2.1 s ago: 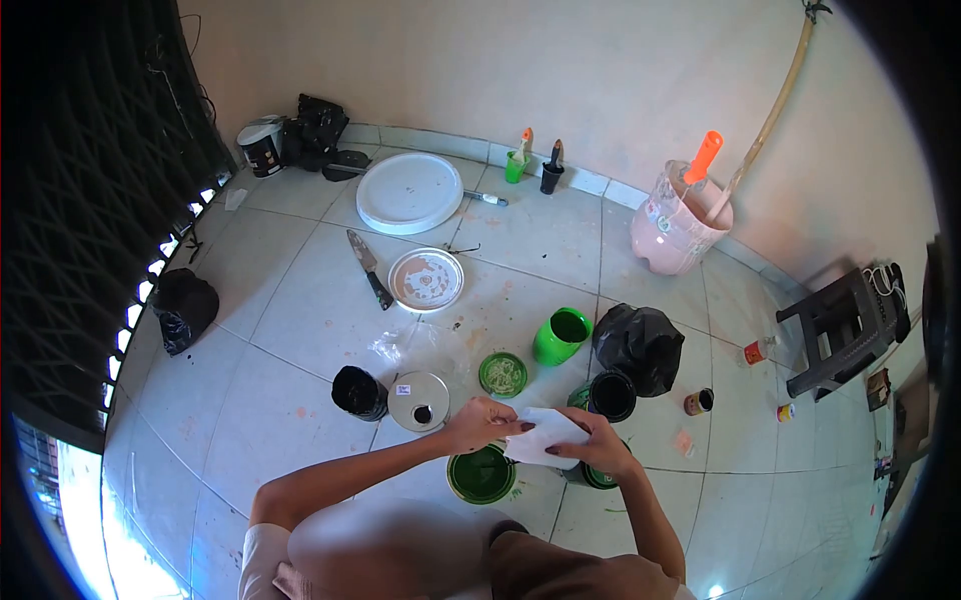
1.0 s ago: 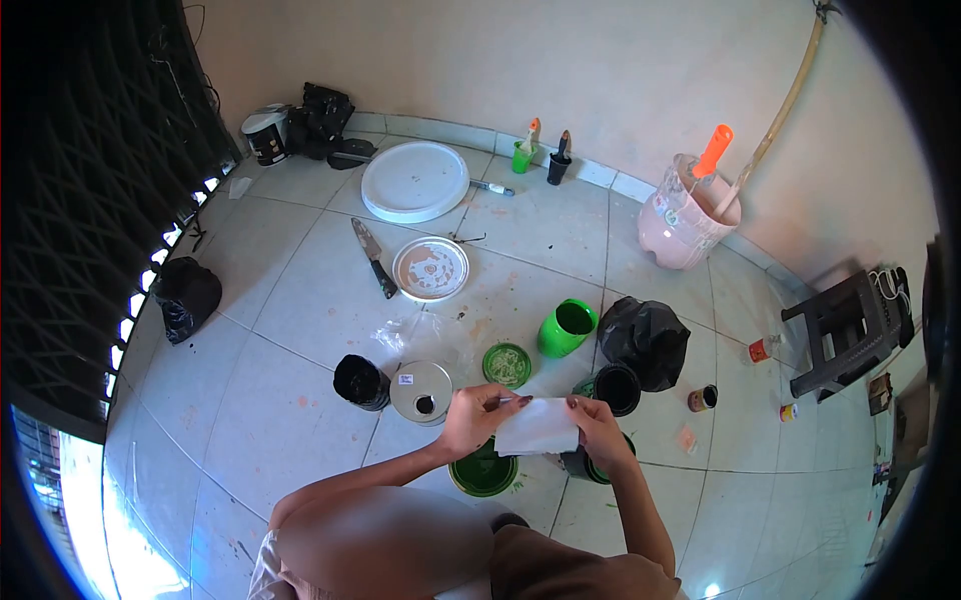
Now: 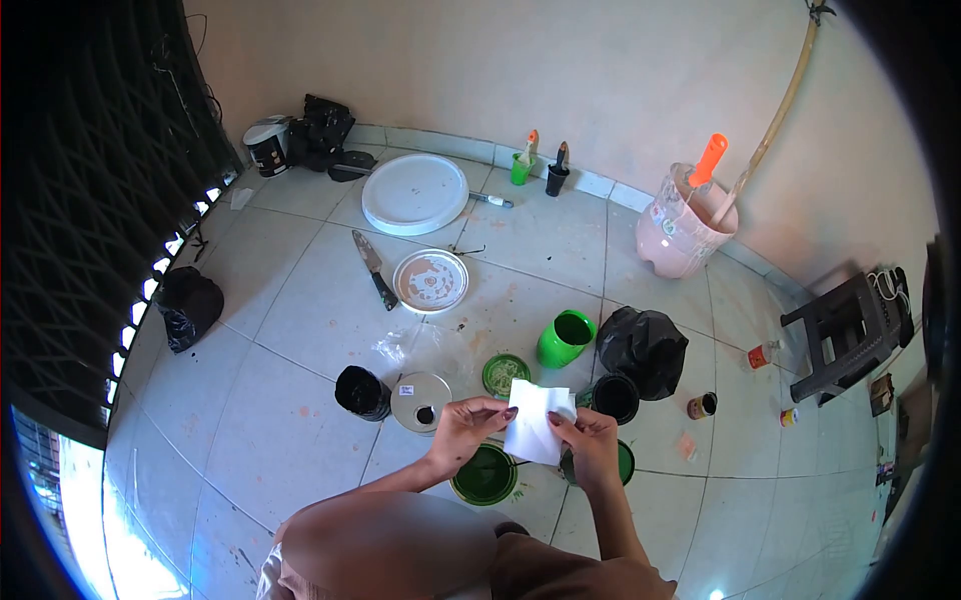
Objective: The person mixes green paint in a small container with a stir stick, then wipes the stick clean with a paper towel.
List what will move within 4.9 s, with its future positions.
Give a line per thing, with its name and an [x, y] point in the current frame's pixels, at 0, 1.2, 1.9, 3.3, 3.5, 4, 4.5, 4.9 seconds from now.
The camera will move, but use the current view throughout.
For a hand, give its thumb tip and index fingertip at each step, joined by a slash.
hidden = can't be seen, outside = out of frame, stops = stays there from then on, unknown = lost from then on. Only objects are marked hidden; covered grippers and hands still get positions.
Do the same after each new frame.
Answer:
white paper towel: [538, 421] [501, 385] [511, 428] [517, 432] [513, 432] [513, 435] [522, 428] [532, 450]
left hand: [508, 417]/[508, 401] [502, 409]/[515, 393] [502, 411]/[508, 403] [489, 435]/[512, 413] [475, 435]/[518, 422] [497, 432]/[501, 425] [500, 431]/[505, 415] [509, 473]/[509, 455]
right hand: [548, 423]/[550, 415] [509, 410]/[511, 392] [527, 415]/[527, 406] [538, 423]/[532, 414] [542, 421]/[527, 401] [530, 436]/[520, 419] [543, 431]/[536, 424] [553, 454]/[537, 442]

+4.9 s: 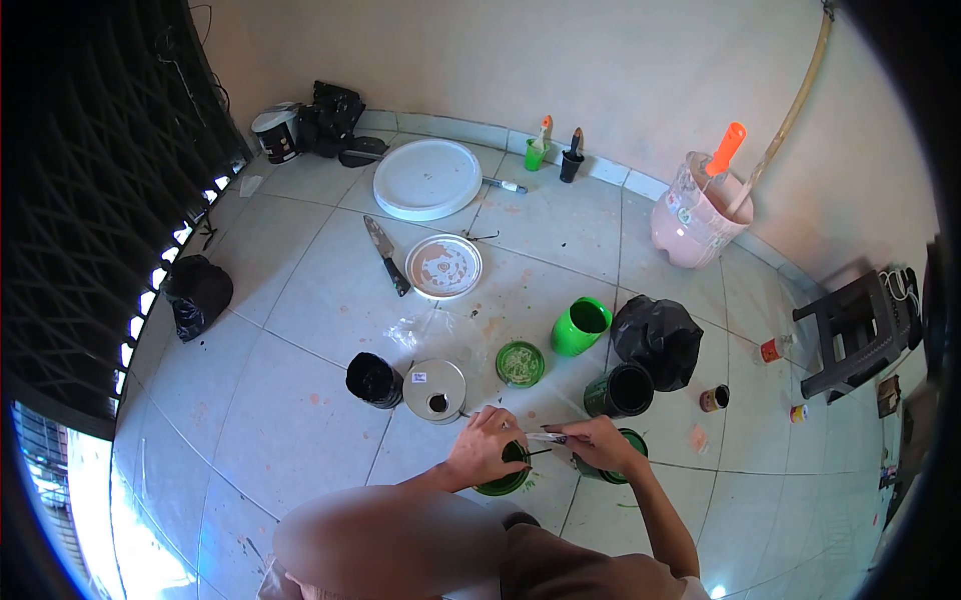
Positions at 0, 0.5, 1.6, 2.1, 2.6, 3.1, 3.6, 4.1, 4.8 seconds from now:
white paper towel: [547, 439] [538, 452] [544, 463] [537, 466] [527, 464] [525, 475] [539, 482] [539, 483] [529, 480]
open can of green paint: [503, 469] [498, 462] [495, 462] [497, 461] [494, 463] [493, 460] [480, 453] stops
thin stir stick: [538, 451] hidden hidden hidden [516, 470] [514, 481] hidden hidden [515, 479]
left hand: [522, 463]/[523, 444] [499, 455]/[498, 431] [477, 457]/[480, 440] [477, 470]/[498, 464] [472, 493]/[448, 453] [489, 492]/[485, 459] [532, 489]/[529, 473] [534, 485]/[530, 477] [483, 499]/[458, 440]
right hand: [567, 444]/[552, 432] [542, 483]/[541, 455] [546, 475]/[544, 460] [541, 474]/[549, 469] [543, 472]/[543, 469] [539, 479]/[541, 480] [546, 481]/[548, 478] [553, 484]/[542, 476] [534, 491]/[537, 481]

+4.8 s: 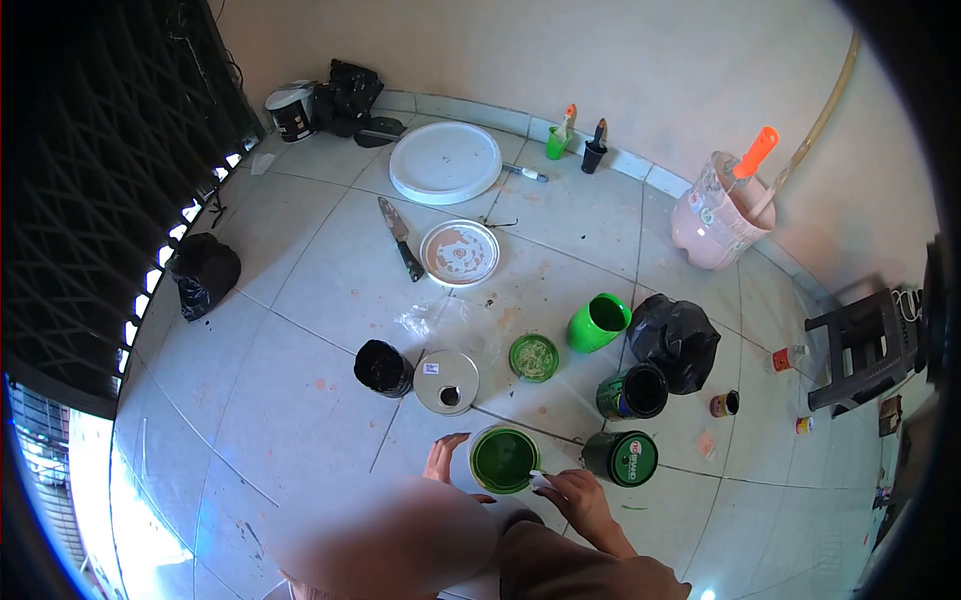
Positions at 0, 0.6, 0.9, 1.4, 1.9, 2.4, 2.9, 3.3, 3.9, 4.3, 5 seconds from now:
white paper towel: [539, 480] [539, 466] [536, 467] [541, 467] [530, 478] [529, 480] [534, 474] [549, 480] [555, 484] [544, 465] [544, 451]
thin stir stick: [526, 478] [530, 466] [527, 468] [529, 470] [517, 482] [517, 482] [522, 477] [531, 475] [530, 483] [535, 470] [535, 455]
left hand: [490, 496]/[468, 435] [496, 490]/[495, 436] [493, 488]/[495, 434] [489, 487]/[491, 432] [486, 488]/[485, 433] [486, 487]/[480, 432] [486, 487]/[480, 431] [489, 495]/[500, 427] [481, 505]/[504, 438] [482, 507]/[509, 443] [512, 483]/[493, 424]
right hand: [543, 491]/[546, 482] [546, 478]/[544, 472] [541, 482]/[538, 473] [545, 479]/[545, 472] [541, 482]/[539, 474] [538, 482]/[540, 476] [539, 477]/[539, 470] [553, 477]/[555, 473] [556, 486]/[558, 479] [551, 476]/[551, 468] [550, 469]/[541, 455]

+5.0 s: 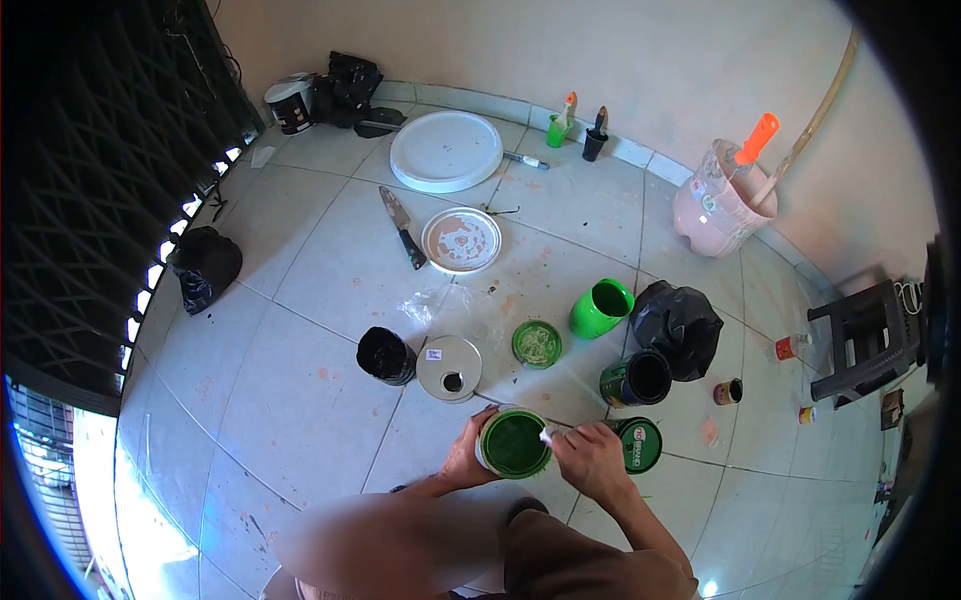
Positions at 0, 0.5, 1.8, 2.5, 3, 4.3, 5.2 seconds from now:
white paper towel: [548, 436] [544, 466] [595, 443] [569, 432] [553, 458] [577, 473] [588, 443]
open can of green paint: [514, 444] [529, 432] [540, 414] [537, 444] [532, 441] [542, 418] [538, 411]
thin stir stick: [539, 441] [537, 465] [582, 431] [561, 435] hidden [561, 455] [572, 427]
left hand: [516, 470]/[497, 410] [519, 458]/[513, 407] [526, 441]/[530, 394] [529, 477]/[524, 409] [524, 471]/[516, 407] [523, 445]/[533, 397] [521, 439]/[517, 380]
right hand: [554, 455]/[545, 441] [561, 473]/[556, 461] [598, 453]/[599, 447] [574, 444]/[575, 442] [567, 460]/[567, 457] [580, 475]/[585, 468] [588, 457]/[592, 447]

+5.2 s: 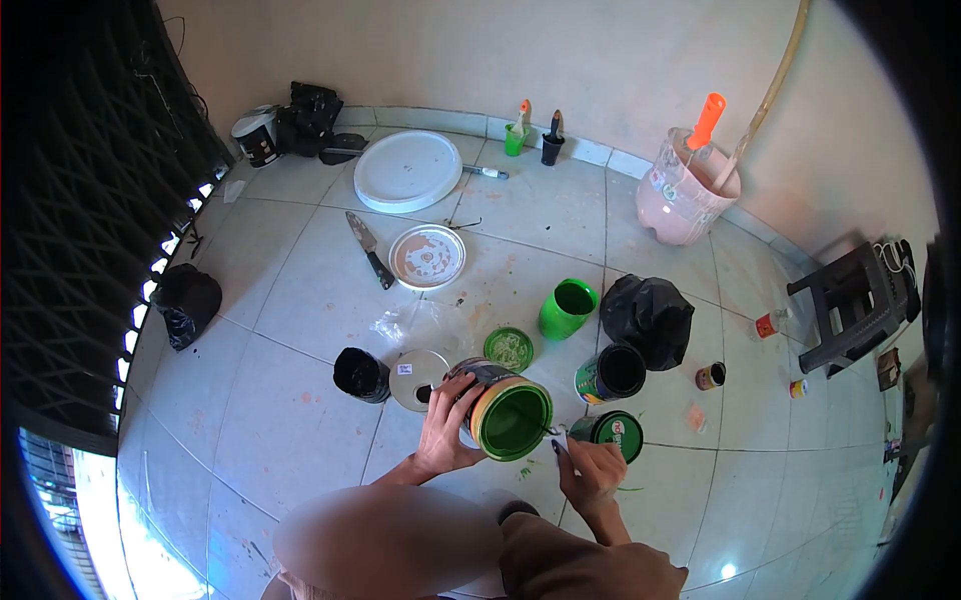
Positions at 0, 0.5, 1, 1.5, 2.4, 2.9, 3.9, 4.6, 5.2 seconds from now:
white paper towel: [559, 439] [570, 436] [545, 442] [531, 439] [532, 443] [531, 442] [525, 431] [539, 429] [545, 440]
open can of green paint: [505, 412] [508, 418] [505, 433] [495, 436] stops
thin stir stick: [541, 426] [556, 425] [536, 445] [525, 445] [523, 447] [523, 447] [519, 438] [526, 441] [530, 438]
silver metal can with a hole in its top: [417, 379] [417, 379] [417, 379] [417, 379] [395, 342] [417, 364] [435, 382] stops
left hand: [495, 442]/[481, 384] [498, 447]/[485, 389] [508, 465]/[479, 404] [452, 459]/[408, 418] [441, 381]/[357, 311] [453, 401]/[384, 339] [414, 438]/[381, 396] [417, 431]/[390, 398] [391, 332]/[387, 302]
right hand: [561, 454]/[562, 443] [570, 448]/[570, 442] [550, 447]/[553, 445] [534, 446]/[539, 448] [532, 451]/[535, 448] [532, 449]/[537, 449] [532, 438]/[536, 438] [538, 436]/[549, 426] [557, 384]/[569, 395]

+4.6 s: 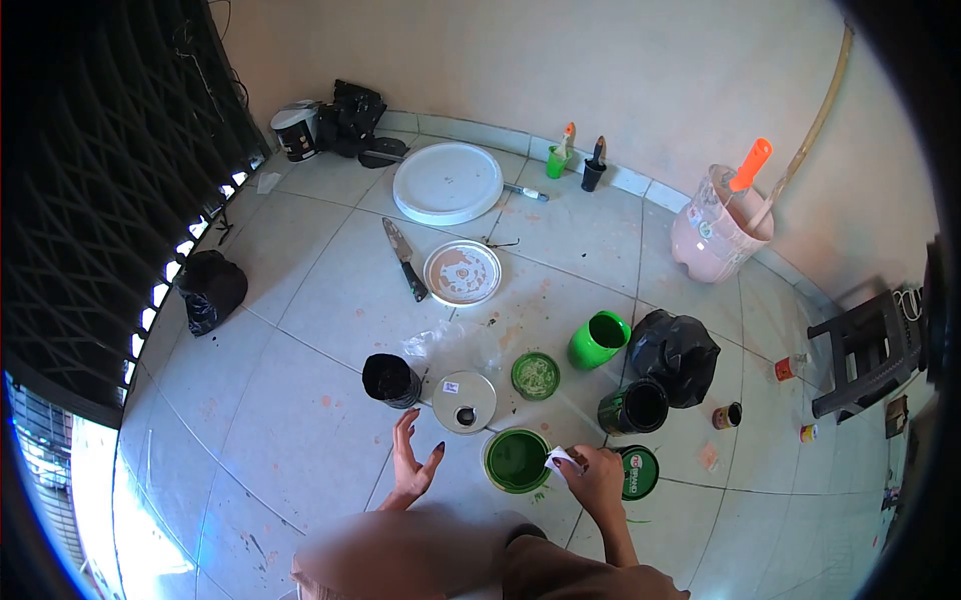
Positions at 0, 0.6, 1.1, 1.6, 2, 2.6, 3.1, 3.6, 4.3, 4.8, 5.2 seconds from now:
clear plastic bag: [451, 349] [451, 349] [468, 342] [480, 337] [455, 372] [454, 409] [455, 407] [428, 406] stops
left hand: [440, 448]/[415, 413] [427, 350]/[426, 319] [460, 347]/[451, 327] [484, 317]/[470, 307] [466, 347]/[459, 346] [445, 410]/[426, 395] [465, 396]/[446, 343] [520, 387]/[504, 337] [533, 376]/[512, 324] [492, 398]/[495, 366] [505, 497]/[489, 426]
right hand: [560, 464]/[571, 456] [585, 416]/[595, 427] [478, 367]/[496, 337] [505, 340]/[505, 331] [491, 364]/[486, 349] [474, 412]/[484, 387] [475, 408]/[486, 380] [502, 407]/[508, 376] [558, 353]/[560, 332] [555, 463]/[563, 447] [552, 477]/[561, 475]

